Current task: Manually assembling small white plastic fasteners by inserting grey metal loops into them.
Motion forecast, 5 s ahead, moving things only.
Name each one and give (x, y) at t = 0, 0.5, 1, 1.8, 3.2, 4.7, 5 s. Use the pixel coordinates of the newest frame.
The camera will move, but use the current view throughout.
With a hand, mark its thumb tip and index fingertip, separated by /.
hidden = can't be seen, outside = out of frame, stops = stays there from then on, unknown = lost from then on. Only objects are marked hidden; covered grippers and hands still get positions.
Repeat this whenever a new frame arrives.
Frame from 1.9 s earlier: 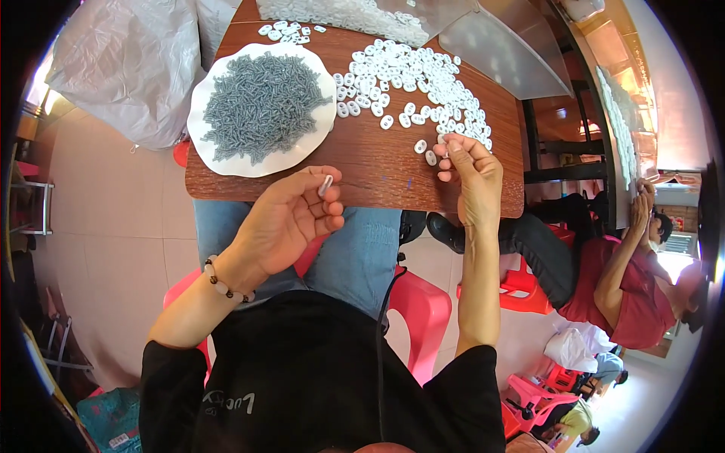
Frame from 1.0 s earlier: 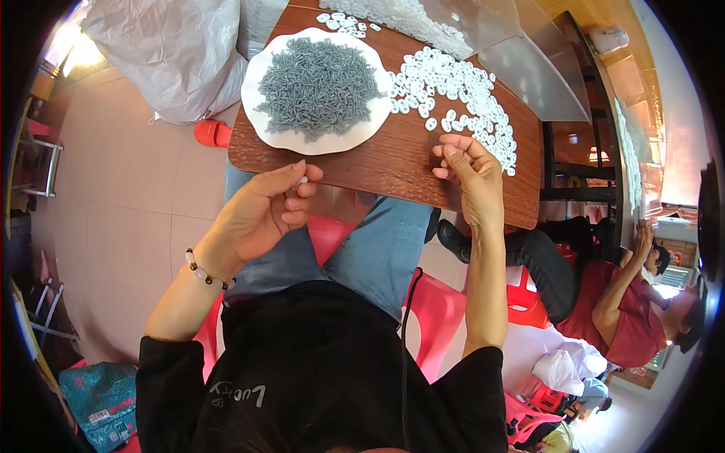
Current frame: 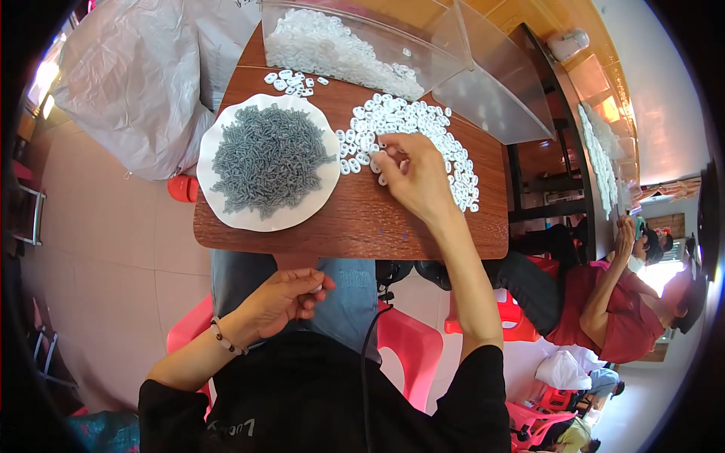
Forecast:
white oval plastic fastener: (317, 289) (313, 289) (327, 287) (320, 290) (360, 236) (342, 267) (303, 270)
left hand: (319, 273)/(327, 288) (314, 279)/(330, 286) (321, 284)/(333, 284) (318, 283)/(330, 286) (348, 241)/(354, 247) (336, 267)/(343, 263) (302, 262)/(312, 258)
right hand: (384, 153)/(386, 140) (419, 150)/(415, 141) (355, 133)/(353, 117) (365, 158)/(356, 146) (368, 235)/(364, 237) (315, 168)/(321, 154) (291, 161)/(298, 159)

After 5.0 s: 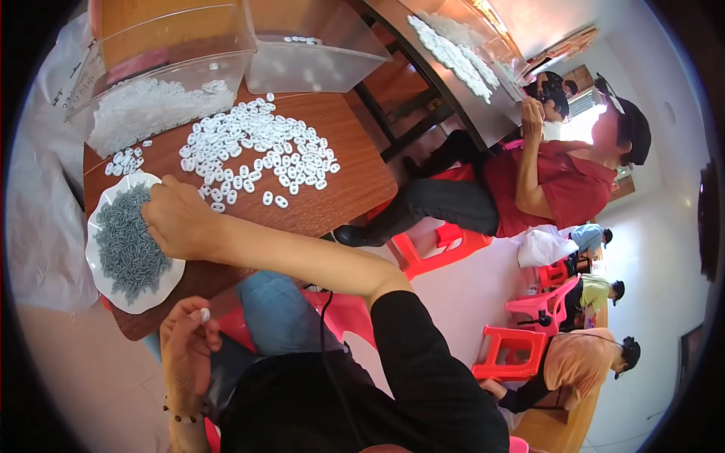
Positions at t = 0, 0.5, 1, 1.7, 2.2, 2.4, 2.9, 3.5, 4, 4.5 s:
white oval plastic fastener: (205, 316) (148, 306) hidden hidden hidden hidden (222, 271) (222, 270) (224, 279) (224, 282)
small white plastic fastener piece: hidden hidden hidden (180, 255) hidden hidden hidden (253, 258) (246, 268) (247, 272)
left hand: (198, 310)/(206, 302) (132, 295)/(145, 291) (127, 281)/(136, 269) (137, 269)/(148, 274) (158, 282)/(170, 288) (162, 282)/(174, 286) (191, 291)/(201, 292) (206, 287)/(219, 294) (203, 286)/(216, 283) (207, 289)/(218, 283)
right hand: (155, 229)/(158, 224) (135, 248)/(140, 245) (135, 270)/(142, 262) (157, 266)/(164, 261) (185, 285)/(187, 278) (192, 287)/(192, 280) (227, 276)/(221, 263) (226, 273)/(224, 272) (227, 282)/(234, 289) (228, 281)/(232, 287)

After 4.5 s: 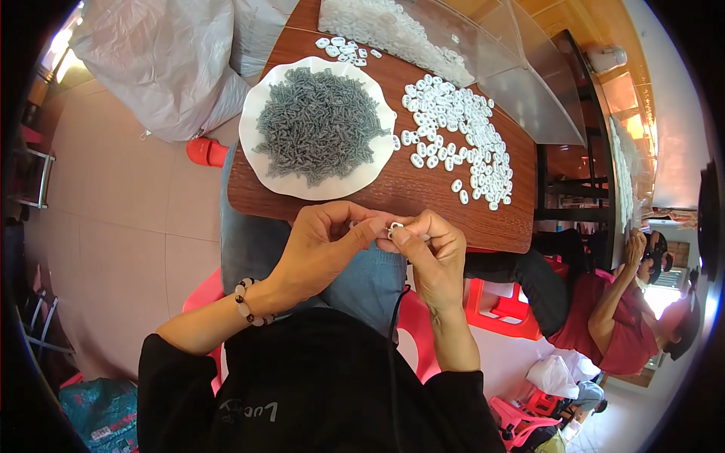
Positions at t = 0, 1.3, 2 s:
small white plastic insert: hidden (353, 233) (370, 233)

